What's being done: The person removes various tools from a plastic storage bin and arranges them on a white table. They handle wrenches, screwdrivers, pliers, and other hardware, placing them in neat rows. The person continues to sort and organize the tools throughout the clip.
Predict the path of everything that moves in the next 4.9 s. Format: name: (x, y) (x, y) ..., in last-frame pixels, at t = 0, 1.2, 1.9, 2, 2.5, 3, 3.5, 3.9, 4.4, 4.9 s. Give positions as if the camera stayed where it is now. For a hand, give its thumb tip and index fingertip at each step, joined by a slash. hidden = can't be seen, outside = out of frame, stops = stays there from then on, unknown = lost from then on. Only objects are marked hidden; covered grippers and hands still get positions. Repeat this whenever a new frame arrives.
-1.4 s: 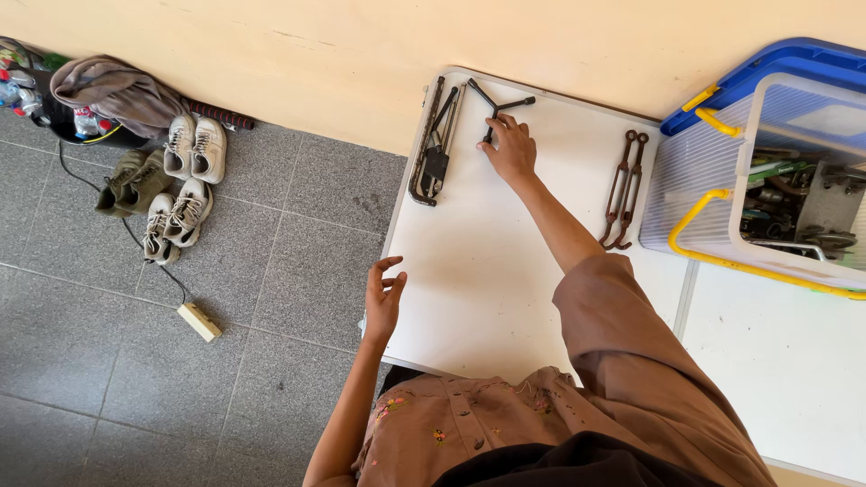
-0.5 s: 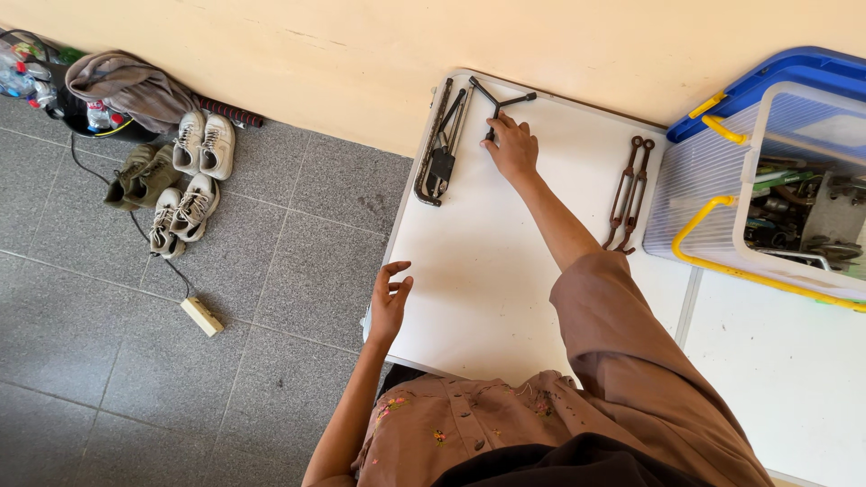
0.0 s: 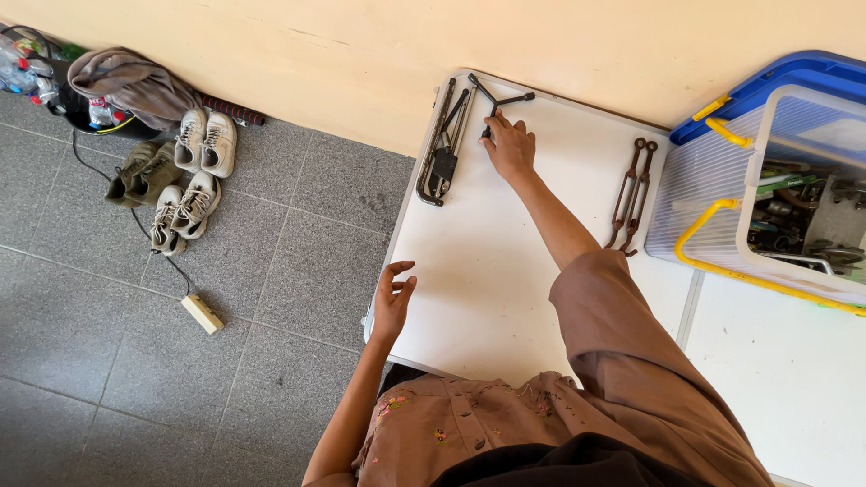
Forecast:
bunch of small black metal parts: hidden hidden hidden hidden hidden hidden (758, 183) (775, 167) (785, 156) (787, 157)
left hand: (413, 277)/(411, 265) (436, 255)/(435, 240) (752, 229)/(768, 217) (784, 207)/(799, 190) (786, 158)/(801, 143) (778, 183)/(795, 176) (779, 205)/(771, 177) (786, 175)/(786, 152) (801, 160)/(798, 137) (807, 161)/(804, 141)
right hand: (481, 143)/(488, 121) (503, 160)/(516, 134) (825, 255)/(826, 247) (801, 246)/(799, 243) (726, 247)/(733, 218) (737, 221)/(747, 210) (771, 197)/(767, 196) (787, 168)/(755, 175) (715, 229)/(704, 204) (711, 224)/(700, 211)

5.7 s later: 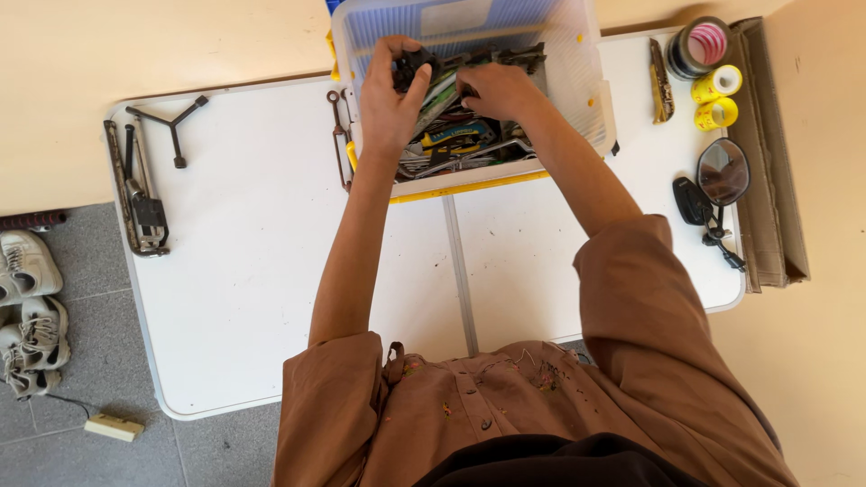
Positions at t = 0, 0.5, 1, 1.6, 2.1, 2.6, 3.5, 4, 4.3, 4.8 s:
bunch of small black metal parts: (410, 69) (426, 77) (429, 125) (406, 234) (414, 220) (410, 221) (411, 213) stops
small dark metal knob bolt: hidden (487, 65) (503, 131) (468, 230) (452, 222) (447, 225) (446, 217) (442, 207) stops
left hand: (425, 66)/(412, 50) (440, 87)/(427, 68) (422, 124)/(419, 114) (418, 240)/(406, 231) (422, 230)/(410, 215) (422, 233)/(402, 210) (406, 229)/(394, 215) stops
right hand: (467, 103)/(465, 91) (500, 48)/(489, 50) (517, 114)/(500, 118) (464, 239)/(458, 235) (447, 231)/(451, 224) (444, 233)/(446, 220) (440, 224)/(447, 212) (437, 214)/(445, 201) stops

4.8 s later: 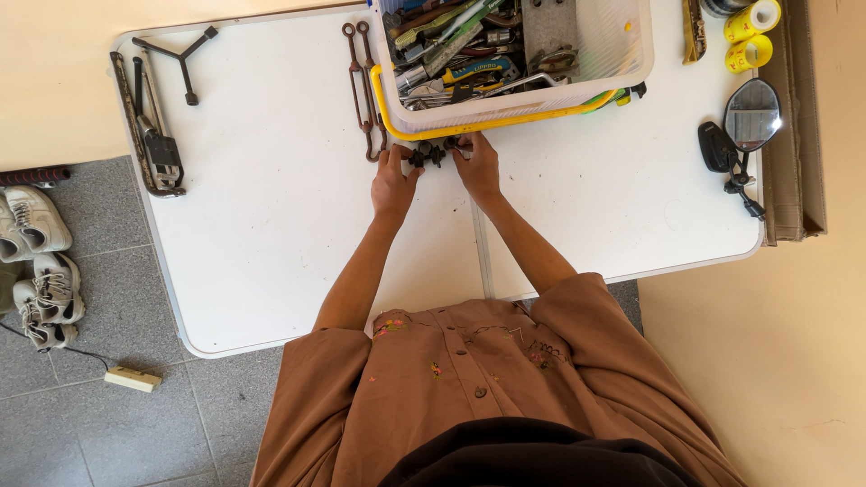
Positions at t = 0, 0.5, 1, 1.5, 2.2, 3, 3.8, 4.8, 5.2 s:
small dark metal knob bolt: (455, 143) (454, 143) (449, 145) (434, 135) stops
green toothbrush: (457, 37) (457, 37) (457, 37) (457, 37) (457, 37) (457, 37) hidden hidden outside
gray and white toothbrush: (459, 22) (459, 22) (459, 22) (459, 22) (459, 22) (459, 22) hidden outside outside
left hand: (421, 172)/(407, 157) (421, 172)/(407, 156) (421, 172)/(407, 157) (419, 179)/(410, 168) outside outside outside outside outside
right hand: (451, 151)/(462, 140) (451, 151)/(464, 149) (454, 154)/(460, 151) (485, 154)/(498, 165) (428, 46)/(407, 20) outside (441, 35)/(434, 35) (449, 7)/outside outside

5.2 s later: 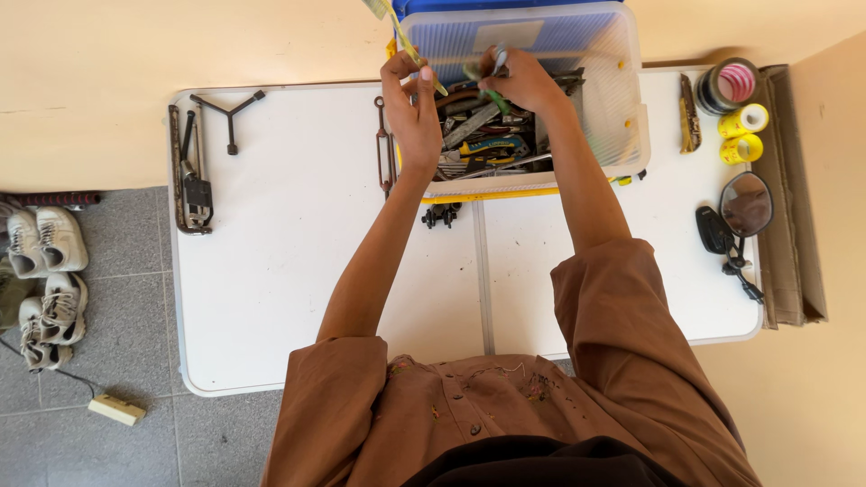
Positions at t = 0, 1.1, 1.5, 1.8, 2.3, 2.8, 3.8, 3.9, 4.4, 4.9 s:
yellow toothbrush: (411, 50) (351, 167) (359, 161) (356, 166) (354, 162) (360, 158) (361, 154) (361, 154) (361, 157) (358, 161)
green toothbrush: (492, 92) (514, 122) (493, 118) (489, 116) (483, 111) (478, 110) stops
gray and white toothbrush: (497, 69) (544, 100) (526, 101) (520, 104) (513, 102) stops
left hand: (425, 70)/(415, 58) (359, 171)/(352, 164) (364, 178)/(358, 172) (367, 180)/(357, 173) (366, 176)/(356, 169) (369, 172)/(360, 165) stops
right hand: (480, 85)/(486, 74) (527, 95)/(536, 93) (509, 99)/(523, 98) (504, 103)/(516, 102) (496, 100)/(511, 100) (494, 100)/(508, 98) stops

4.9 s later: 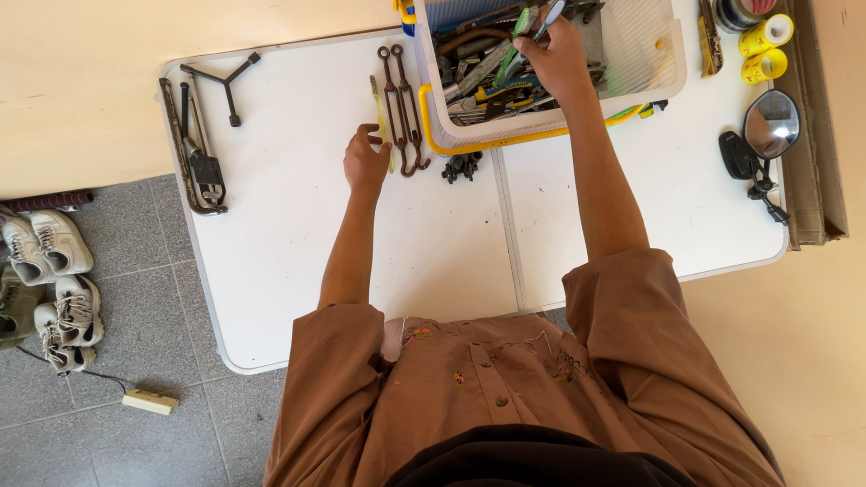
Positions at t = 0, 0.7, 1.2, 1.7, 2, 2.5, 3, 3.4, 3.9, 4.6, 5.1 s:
green toothbrush: (513, 50) (535, 18) (452, 80) (388, 141) (371, 139) (358, 135) (363, 134) (363, 132) (365, 127) (374, 137) (374, 137)
gray and white toothbrush: (536, 37) (561, 19) (484, 71) (422, 148) (425, 167) (452, 180) (430, 178) (440, 178) (441, 178) (431, 166) (396, 164)
left hand: (387, 146)/(375, 131) (385, 133)/(370, 116) (456, 98)/(437, 67) (398, 148)/(396, 135) (379, 140)/(370, 134) (363, 138)/(352, 129) (367, 135)/(357, 131) (366, 132)/(357, 128) (368, 135)/(358, 122) (389, 154)/(378, 140) (408, 178)/(393, 165)
right hand: (517, 39)/(529, 36) (547, 12)/(548, 2) (456, 63)/(463, 38) (405, 137)/(411, 125) (414, 159)/(422, 148) (447, 173)/(456, 161) (429, 174)/(435, 164) (436, 176)/(443, 166) (436, 176)/(443, 164) (420, 162)/(434, 152) (406, 164)/(407, 150)

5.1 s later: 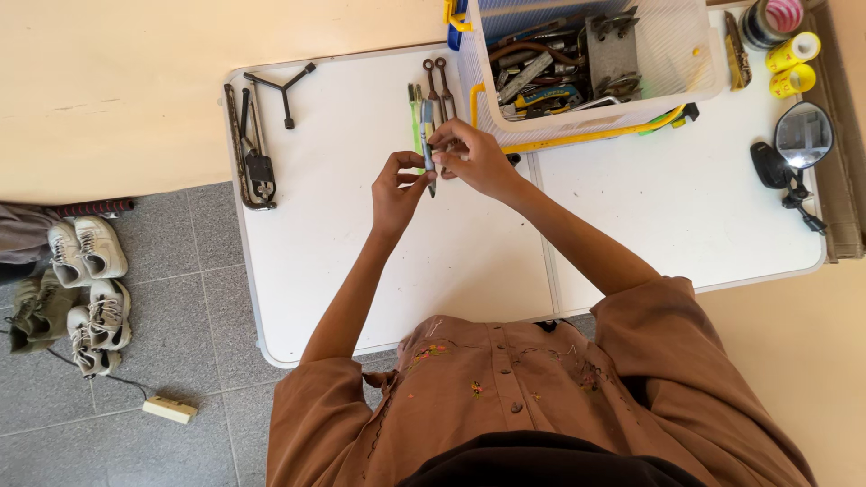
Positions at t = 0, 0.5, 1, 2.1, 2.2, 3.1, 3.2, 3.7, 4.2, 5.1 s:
gray and white toothbrush: (429, 149) (390, 127) (385, 133) (389, 131) (389, 130) (396, 130) stops
left hand: (434, 171)/(420, 159) (387, 146)/(380, 136) (381, 149)/(376, 141) (385, 147)/(380, 136) (386, 148)/(380, 134) (389, 150)/(383, 133) (390, 152)/(375, 129) (489, 37)/(477, 14) (514, 45)/(509, 17) (504, 40)/(501, 14)
right hand: (434, 156)/(435, 143) (504, 165)/(496, 146) (530, 167)/(527, 154) (520, 182)/(515, 169) (521, 182)/(516, 171) (526, 185)/(519, 176) (535, 177)/(528, 168) (556, 39)/(549, 29) (538, 34)/(536, 28) (528, 38)/(528, 28)

